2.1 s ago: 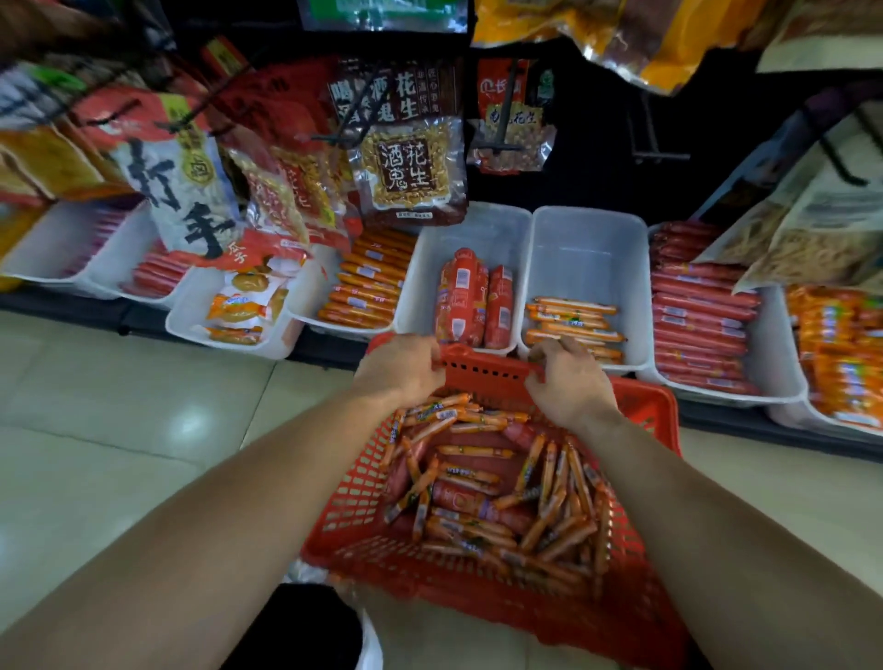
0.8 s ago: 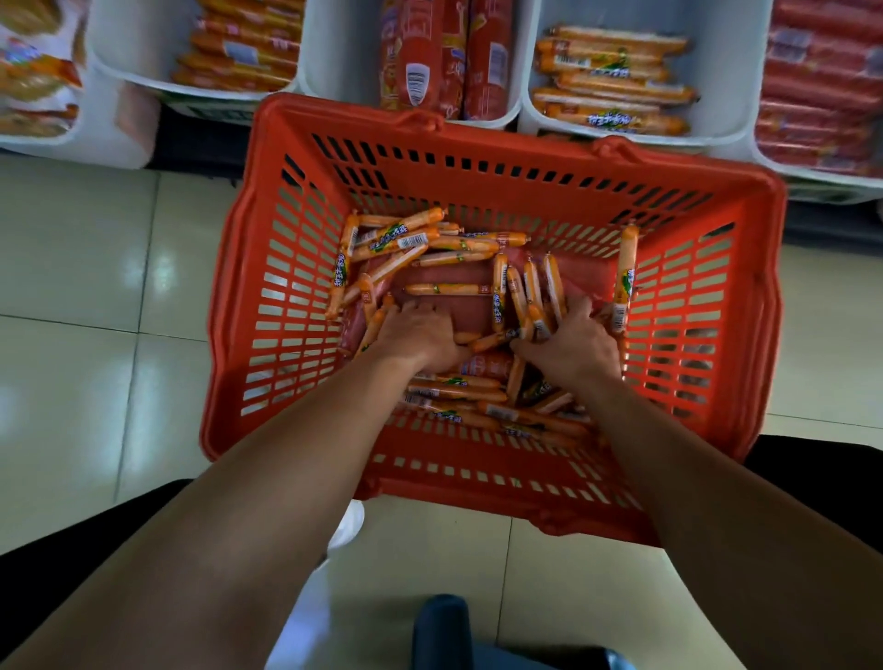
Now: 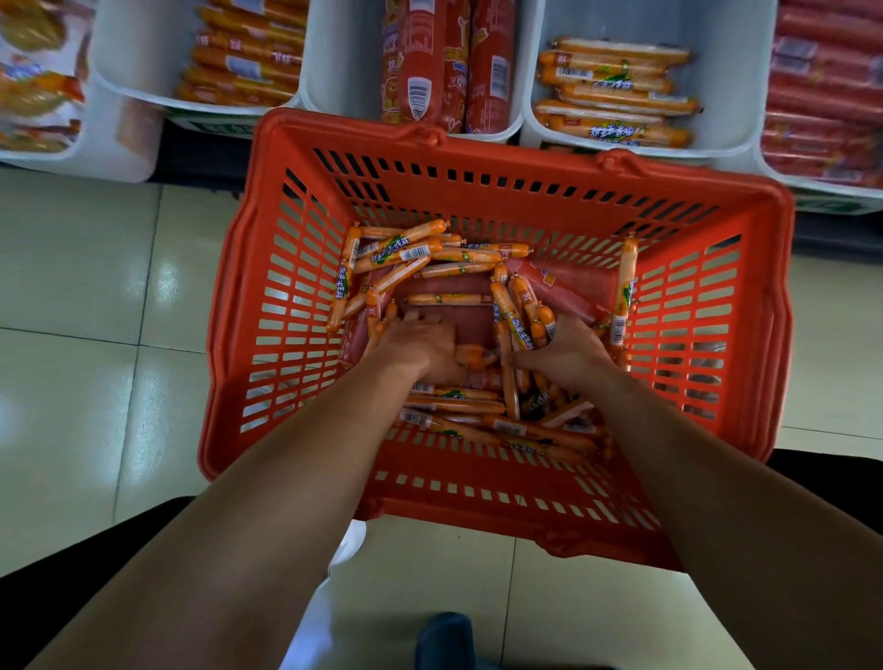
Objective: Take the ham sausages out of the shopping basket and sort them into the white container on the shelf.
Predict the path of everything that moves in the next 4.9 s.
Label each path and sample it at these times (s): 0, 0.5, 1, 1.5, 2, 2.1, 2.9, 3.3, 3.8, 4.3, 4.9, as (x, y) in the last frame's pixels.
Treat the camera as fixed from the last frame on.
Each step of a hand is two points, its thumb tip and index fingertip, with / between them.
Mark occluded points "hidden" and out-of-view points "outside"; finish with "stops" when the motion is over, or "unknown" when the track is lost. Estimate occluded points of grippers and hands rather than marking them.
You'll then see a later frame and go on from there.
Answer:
bunch of thin orange sausages: (524, 312) (555, 273) (565, 290) (579, 279) (523, 272) (538, 239) (610, 52) (601, 55) (576, 67) (593, 101) (588, 106)
bunch of thin orange sausages: (472, 356) (470, 285) (517, 333) (529, 351) (433, 287) (424, 273) (486, 72) (512, 40) (502, 2) (517, 7) (539, 25)
left hand: (477, 376)/(448, 338) (473, 306)/(461, 292) (545, 372)/(505, 344) (530, 376)/(507, 356) (413, 340)/(387, 315) (377, 330)/(356, 300) (498, 144)/(469, 112) (525, 119)/(501, 99) (522, 83)/(501, 67) (524, 89)/(498, 80) (543, 108)/(532, 86)
right hand: (505, 359)/(524, 338) (537, 320)/(570, 320) (545, 337)/(569, 335) (556, 324)/(574, 319) (539, 350)/(566, 323) (567, 326)/(587, 281) (639, 105)/(639, 41) (631, 106)/(630, 39) (592, 116)/(588, 58) (650, 122)/(627, 92) (604, 131)/(599, 59)

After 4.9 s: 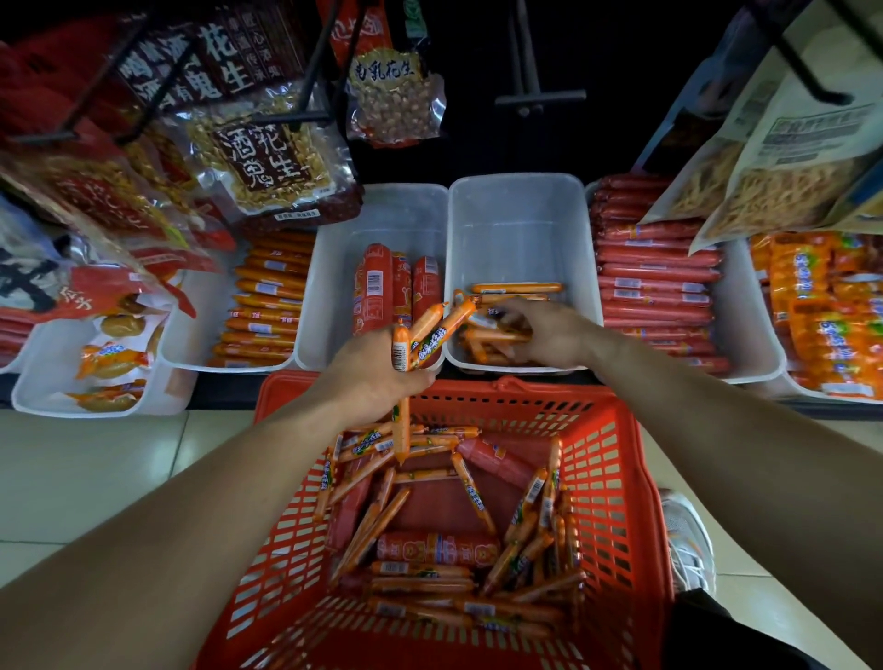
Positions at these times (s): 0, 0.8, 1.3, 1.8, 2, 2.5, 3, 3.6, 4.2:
bunch of thin orange sausages: (494, 336) (553, 346) hidden hidden hidden hidden hidden hidden hidden
bunch of thin orange sausages: (424, 337) (543, 318) (516, 317) (497, 314) (485, 317) (501, 319) (502, 314) (512, 307) (525, 306)
left hand: (439, 372)/(428, 363) (542, 345)/(545, 305) (477, 328)/(502, 314) (434, 308)/(441, 297) (436, 303)/(442, 294) (456, 311)/(463, 300) (466, 312)/(474, 301) (373, 329)/(377, 318) (510, 271)/(512, 246)
right hand: (503, 356)/(493, 309) (597, 306)/(587, 284) (555, 346)/(552, 342) (534, 345)/(530, 341) (501, 323)/(508, 331) (542, 329)/(535, 328) (525, 324)/(514, 318) (453, 329)/(449, 317) (569, 318)/(564, 285)

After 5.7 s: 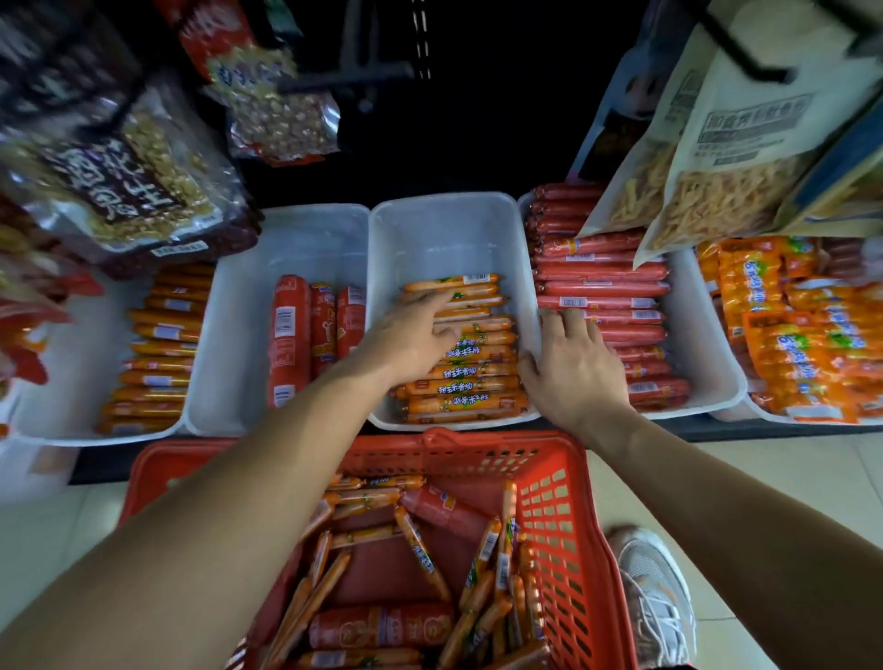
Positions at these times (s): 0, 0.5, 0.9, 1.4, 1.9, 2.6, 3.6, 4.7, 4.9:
thick red ham sausage: (447, 512) (447, 512) (447, 512) (447, 512) (432, 505) (377, 510) (336, 335) stops
thick red ham sausage: (381, 626) (381, 626) (381, 626) (403, 628) (389, 628) (258, 566) (186, 355) (250, 343) (250, 343)
bunch of thin orange sausages: (472, 338) (447, 350) (447, 350) hidden hidden hidden hidden hidden hidden
left hand: (461, 324)/(451, 284) (286, 573)/(291, 548) (334, 662)/(325, 580) outside/(369, 593) (362, 669)/(365, 602) (211, 661)/(213, 578) (158, 406)/(150, 387) (232, 640)/(236, 595) (277, 657)/(253, 584)
right hand: (526, 350)/(542, 320) (388, 517)/(388, 429) (444, 655)/(461, 555) outside/(431, 593) (441, 547)/(447, 485) (362, 586)/(381, 499) (319, 368)/(344, 335) (371, 568)/(374, 506) (394, 612)/(404, 539)

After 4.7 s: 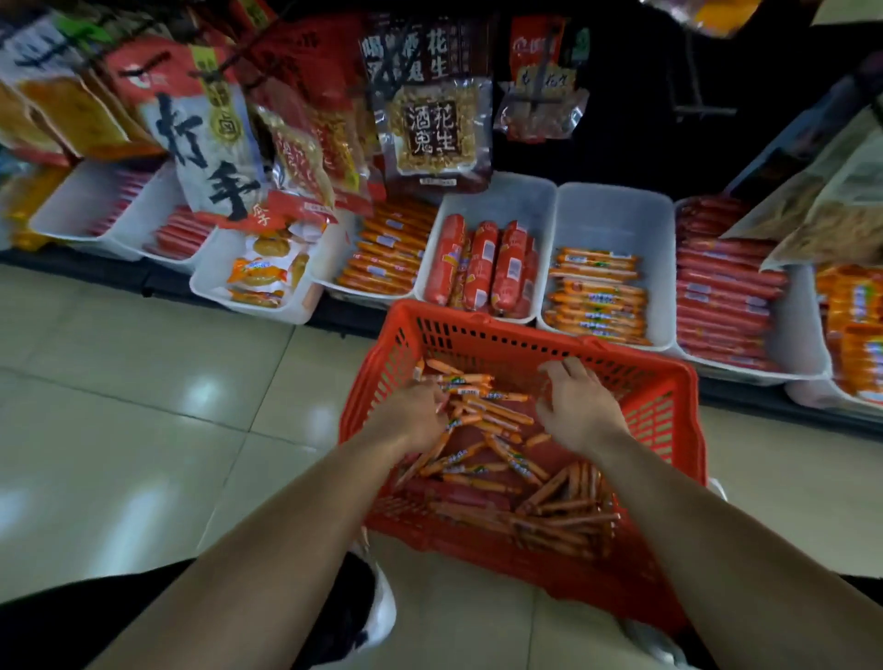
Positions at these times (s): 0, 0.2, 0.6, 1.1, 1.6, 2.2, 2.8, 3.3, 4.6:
bunch of thin orange sausages: (490, 412) (490, 412) (477, 399) (473, 406) (481, 404) (487, 423) (494, 431) (498, 433) (609, 258)
bunch of thin orange sausages: hidden hidden hidden hidden (461, 443) (467, 451) (474, 468) (466, 456) (499, 292)
left hand: (450, 414)/(444, 398) (455, 446)/(437, 406) (467, 412)/(450, 366) (444, 420)/(448, 382) (451, 437)/(434, 397) (456, 452)/(447, 433) (457, 483)/(454, 459) (451, 475)/(442, 460) (481, 330)/(476, 304)
right hand: (539, 401)/(540, 372) (529, 448)/(537, 412) (489, 422)/(497, 376) (488, 437)/(487, 406) (497, 442)/(503, 402) (492, 465)/(512, 426) (504, 471)/(521, 442) (510, 462)/(522, 438) (625, 306)/(632, 282)

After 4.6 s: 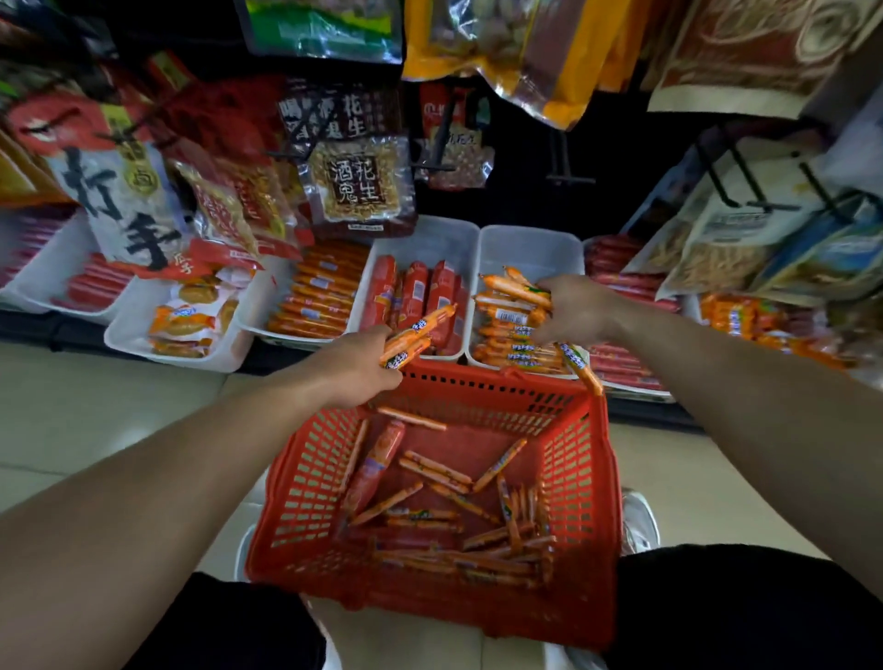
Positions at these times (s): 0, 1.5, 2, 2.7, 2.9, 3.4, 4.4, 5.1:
thick red ham sausage: (374, 467) (374, 467) (374, 467) (374, 467) (374, 467) (374, 467) (384, 440) (384, 450)
thick red ham sausage: (407, 539) (407, 539) (407, 539) (407, 539) (407, 539) (407, 539) (407, 539) (381, 533)
bunch of thin orange sausages: (516, 300) (531, 349) (531, 349) (531, 349) (531, 349) (531, 349) (531, 349) hidden
bunch of thin orange sausages: (417, 336) (547, 324) (543, 334) (545, 328) (539, 335) (526, 322) (526, 322) hidden
left hand: (403, 372)/(398, 347) (531, 336)/(536, 308) (524, 334)/(532, 310) (551, 353)/(547, 303) (548, 348)/(527, 310) (521, 334)/(517, 299) (389, 483)/(369, 449) (377, 483)/(358, 443)
right hand: (534, 342)/(539, 320) (593, 335)/(588, 321) (585, 334)/(575, 326) (582, 336)/(579, 321) (580, 340)/(577, 320) (578, 346)/(576, 315) (433, 494)/(442, 468) (401, 542)/(419, 523)

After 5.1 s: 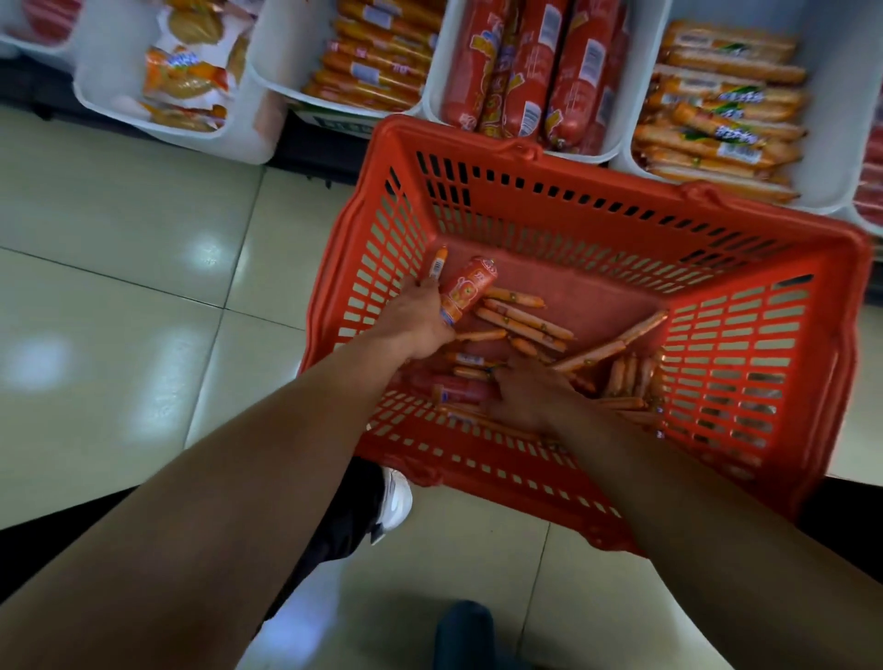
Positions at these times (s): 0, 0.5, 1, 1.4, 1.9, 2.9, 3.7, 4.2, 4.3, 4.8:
thick red ham sausage: (464, 293) (455, 290) (455, 303) (453, 291) (435, 269) outside (503, 15) (501, 37) stops
thick red ham sausage: (455, 390) (450, 385) (466, 382) (451, 375) (563, 349) outside (560, 51) stops
left hand: (454, 333)/(430, 279) (439, 333)/(420, 280) (440, 343)/(422, 291) (445, 335)/(428, 297) (428, 314)/(408, 268) (476, 53)/(430, 43) (527, 42)/(488, 13) (479, 176)/(466, 141) (472, 263)/(465, 220) (481, 410)/(476, 347)
right hand: (478, 402)/(498, 381) (447, 404)/(497, 367) (474, 420)/(503, 382) (458, 401)/(468, 373) (587, 390)/(597, 349) (640, 25)/(689, 28) (623, 106)/(652, 79) (630, 211)/(644, 145) (632, 262)/(642, 210) (571, 447)/(582, 349)

